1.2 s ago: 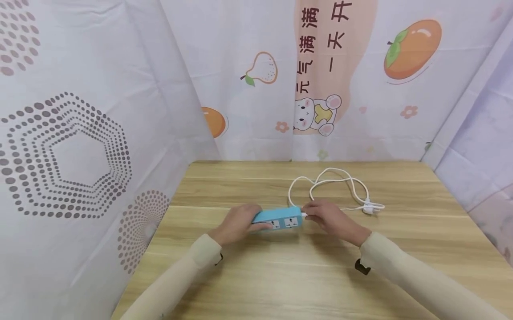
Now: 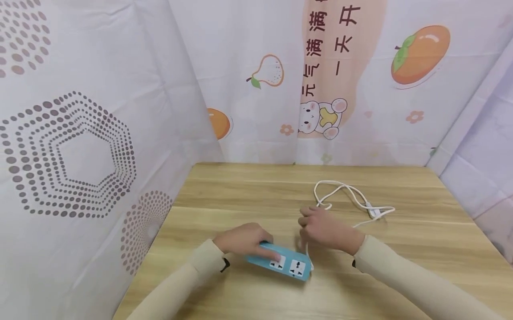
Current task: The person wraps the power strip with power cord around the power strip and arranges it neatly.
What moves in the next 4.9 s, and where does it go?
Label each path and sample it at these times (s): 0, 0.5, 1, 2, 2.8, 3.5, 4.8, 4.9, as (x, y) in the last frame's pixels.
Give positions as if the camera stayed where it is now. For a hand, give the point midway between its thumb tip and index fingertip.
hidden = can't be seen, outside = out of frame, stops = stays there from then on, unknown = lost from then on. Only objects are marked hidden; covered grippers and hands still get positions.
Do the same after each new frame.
blue power strip with white cord: (279, 261) (277, 230) (273, 214) (274, 216) (277, 239) (281, 228) (271, 209) (271, 210)
left hand: (269, 260) (272, 234) (266, 217) (267, 216) (272, 241) (274, 234) (264, 211) (264, 211)
right hand: (303, 243) (297, 222) (293, 215) (300, 228) (302, 227) (303, 216) (297, 227) (297, 229)

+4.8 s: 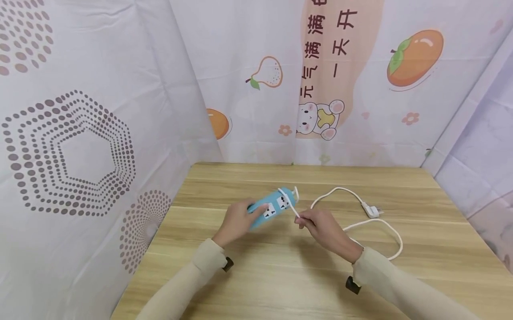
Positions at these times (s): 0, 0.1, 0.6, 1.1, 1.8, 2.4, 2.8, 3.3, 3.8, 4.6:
blue power strip with white cord: (269, 208) (269, 209) (269, 215) (275, 234) (278, 239) (276, 227) (273, 216) (272, 209) (272, 210) (278, 240)
left hand: (263, 210) (263, 210) (263, 215) (269, 235) (271, 244) (269, 233) (267, 223) (266, 213) (265, 212) (267, 241)

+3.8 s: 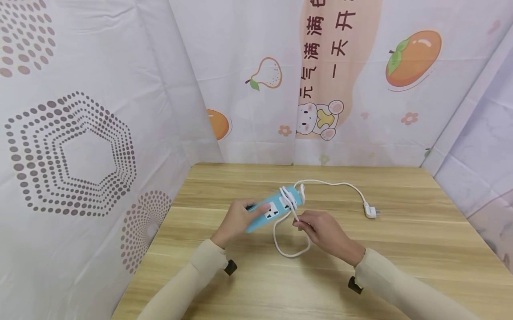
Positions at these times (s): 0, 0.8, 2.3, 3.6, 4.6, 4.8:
blue power strip with white cord: (273, 210) (278, 239) (272, 218) (274, 213) (282, 253) (283, 252)
left hand: (265, 212) (267, 240) (265, 229) (266, 216) (271, 255) (275, 255)
right hand: (294, 229) (301, 232) (301, 217) (296, 230) (293, 235) (294, 236)

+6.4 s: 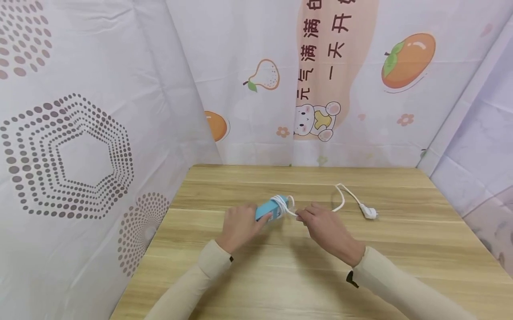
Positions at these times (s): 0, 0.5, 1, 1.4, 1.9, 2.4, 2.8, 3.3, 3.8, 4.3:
blue power strip with white cord: (267, 211) (269, 207) (273, 212) (275, 214) (281, 240) (285, 251) (285, 242) (279, 226) (276, 213) (278, 209)
left hand: (261, 221) (261, 216) (265, 216) (269, 215) (272, 241) (277, 253) (278, 247) (272, 232) (270, 219) (271, 211)
right hand: (297, 219) (295, 228) (293, 233) (294, 232) (295, 235) (295, 238) (296, 233) (297, 222) (299, 227) (298, 231)

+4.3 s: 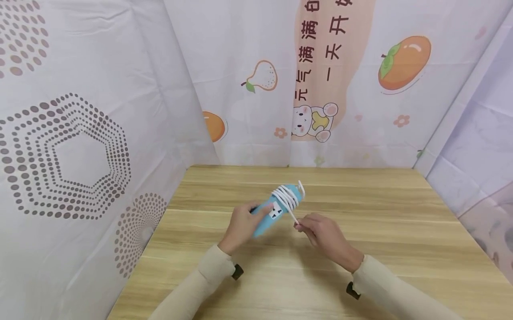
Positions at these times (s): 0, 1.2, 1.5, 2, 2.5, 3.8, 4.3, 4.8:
blue power strip with white cord: (276, 210) (285, 253) (286, 257) (284, 242) (279, 226) (276, 212) (276, 213) hidden
left hand: (268, 211) (276, 254) (278, 259) (280, 245) (274, 230) (270, 212) (269, 211) unknown

